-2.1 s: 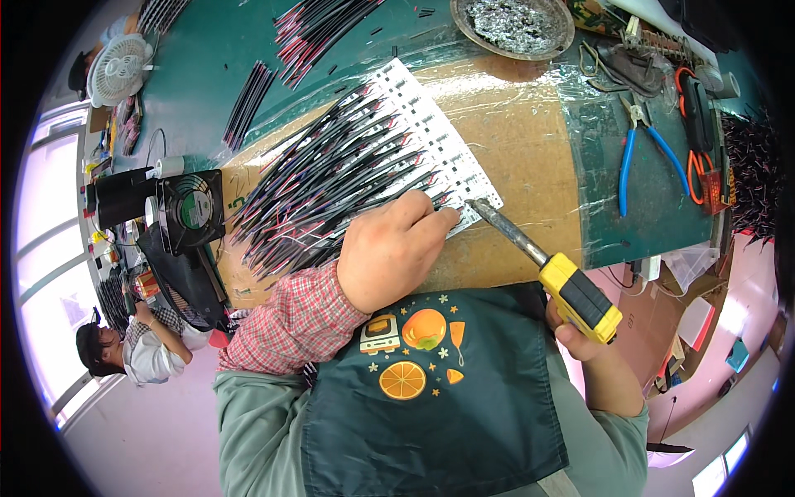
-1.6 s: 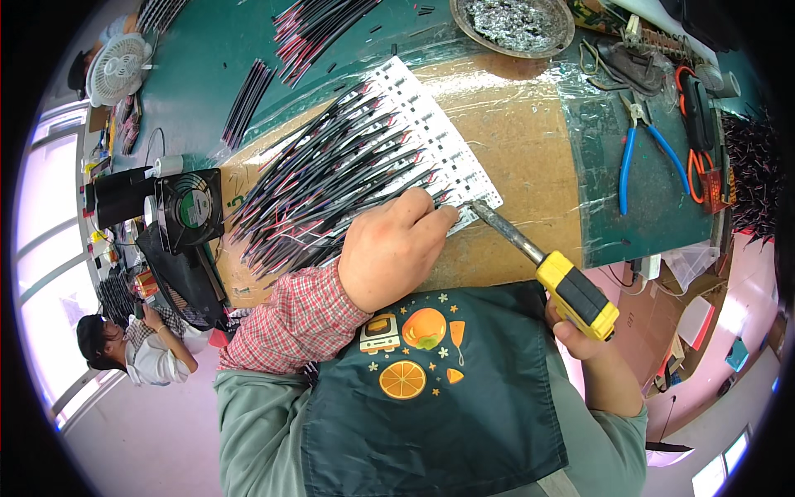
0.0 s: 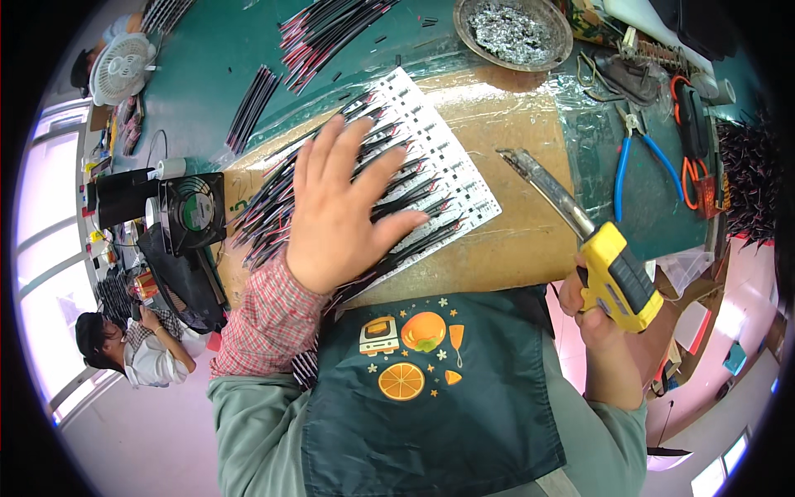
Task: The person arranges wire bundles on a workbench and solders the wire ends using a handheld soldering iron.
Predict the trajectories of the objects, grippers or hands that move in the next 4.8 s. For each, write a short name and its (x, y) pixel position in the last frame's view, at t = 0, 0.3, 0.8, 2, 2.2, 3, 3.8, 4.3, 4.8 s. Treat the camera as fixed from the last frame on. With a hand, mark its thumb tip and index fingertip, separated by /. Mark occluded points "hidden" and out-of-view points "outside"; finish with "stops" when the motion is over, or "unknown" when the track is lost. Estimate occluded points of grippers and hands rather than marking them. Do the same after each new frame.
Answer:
yellow soldering gun: (604, 255) (587, 203) (606, 152) (644, 146) (639, 150) (616, 142) outside (322, 55) (315, 61)
white circuit board panel with attached wires: (388, 171) (371, 179) (336, 179) (335, 190) stops
small bunch of black wires with red tips: hidden hidden hidden hidden outside outside (233, 113) stops
left hand: (410, 219)/(402, 165) (337, 215)/(322, 158) (264, 209)/(261, 157) outside outside (284, 4)/(281, 7) (256, 90)/(252, 86) (251, 89)/(246, 89) unknown
right hand: (582, 320)/(574, 276) (566, 297)/(545, 210) (600, 242)/(567, 186) (651, 248)/(595, 163) (642, 248)/(590, 166) (613, 234)/(568, 161) (366, 66)/(384, 32) (307, 102)/(326, 88) (307, 104)/(321, 99)

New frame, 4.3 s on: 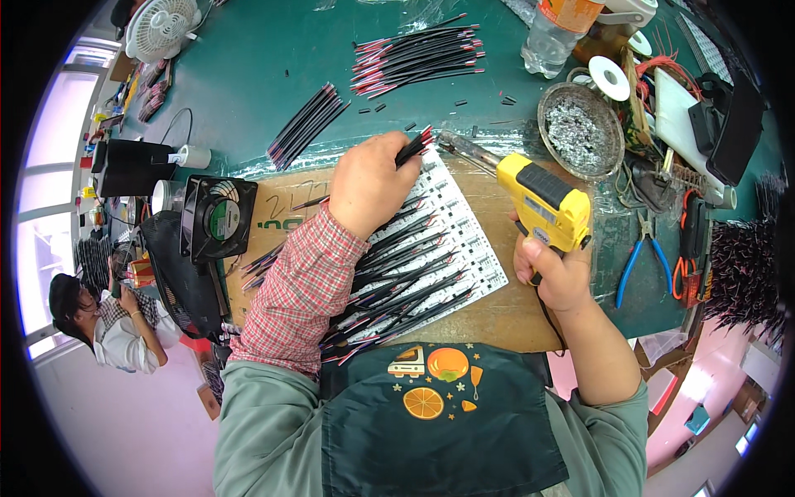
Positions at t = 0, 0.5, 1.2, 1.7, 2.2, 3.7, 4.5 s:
yellow soldering gun: (534, 191) (514, 183) (518, 188) (516, 186) (514, 188) (539, 223) (536, 218)
small bunch of black wires with red tips: (384, 170) (380, 168) (375, 166) (374, 163) (375, 165) (367, 165) (400, 182)
right hand: (526, 242)/(517, 214) (509, 230)/(502, 215) (510, 235)/(502, 210) (509, 234)/(498, 209) (505, 234)/(501, 222) (524, 277)/(523, 233) (525, 269)/(520, 237)

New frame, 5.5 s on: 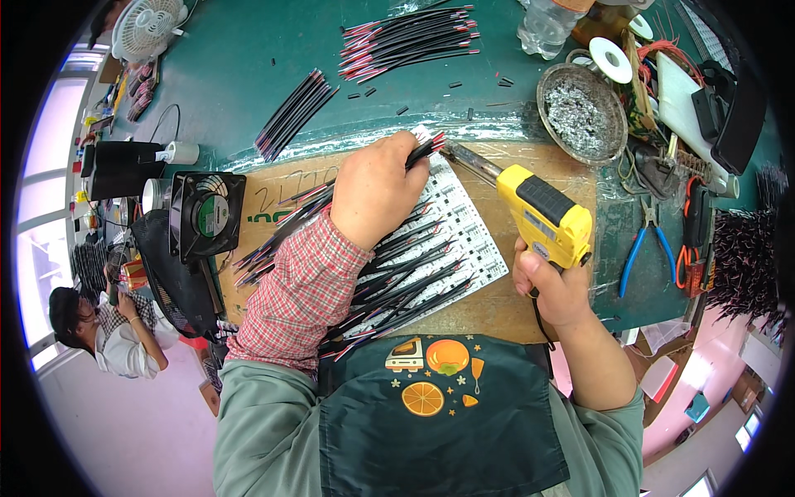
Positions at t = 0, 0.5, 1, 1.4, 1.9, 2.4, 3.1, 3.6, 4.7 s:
yellow soldering gun: (532, 203) (543, 211) (536, 210) (541, 222) (535, 226) (567, 242) (593, 247) (573, 243) (564, 241)
small bunch of black wires with red tips: (389, 173) (386, 172) (387, 174) (384, 176) (384, 179) (385, 178) (392, 177) (418, 208) (416, 207)
left hand: (425, 163)/(407, 156) (420, 165)/(410, 155) (422, 168)/(412, 158) (422, 173)/(414, 162) (420, 176)/(412, 166) (430, 168)/(417, 166) (441, 170)/(430, 152) (460, 200)/(455, 184) (451, 200)/(443, 185)
right hand: (523, 257)/(516, 237) (531, 264)/(523, 228) (525, 265)/(518, 243) (530, 276)/(522, 239) (523, 281)/(518, 255) (550, 301)/(543, 251) (578, 306)/(565, 259) (561, 299)/(554, 256) (552, 298)/(544, 256)

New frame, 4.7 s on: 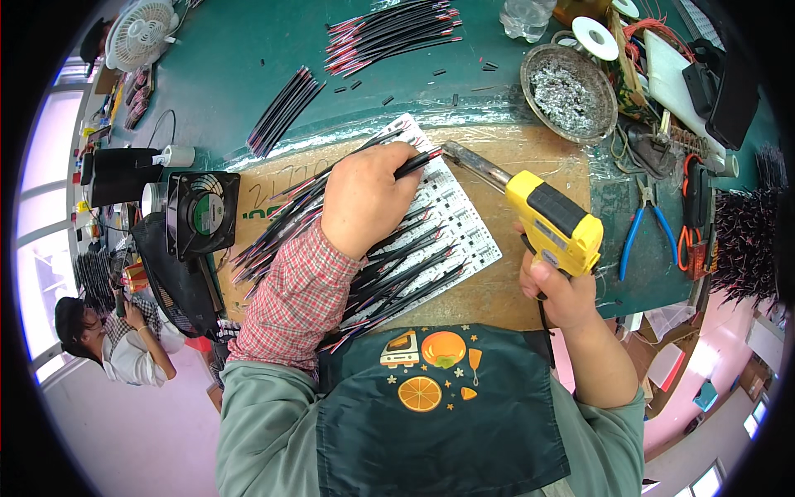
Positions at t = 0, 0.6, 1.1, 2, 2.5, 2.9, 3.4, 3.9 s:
yellow soldering gun: (540, 207) (536, 211) (532, 213) (537, 228) (568, 240) (587, 239) (580, 231) (573, 218)
small bunch of black wires with red tips: (383, 181) (375, 177) (375, 178) (374, 182) (374, 179) (390, 172) (418, 210) (418, 207)
left hand: (417, 171)/(409, 158) (414, 172)/(409, 159) (414, 173)/(409, 160) (414, 181)/(409, 169) (419, 167)/(411, 165) (437, 159)/(431, 133) (448, 203)/(465, 183) (443, 195)/(462, 175)
right hand: (531, 267)/(523, 226) (529, 265)/(518, 234) (525, 269)/(516, 242) (526, 286)/(520, 253) (553, 300)/(544, 250) (572, 299)/(561, 252) (567, 286)/(557, 241) (561, 273)/(551, 230)

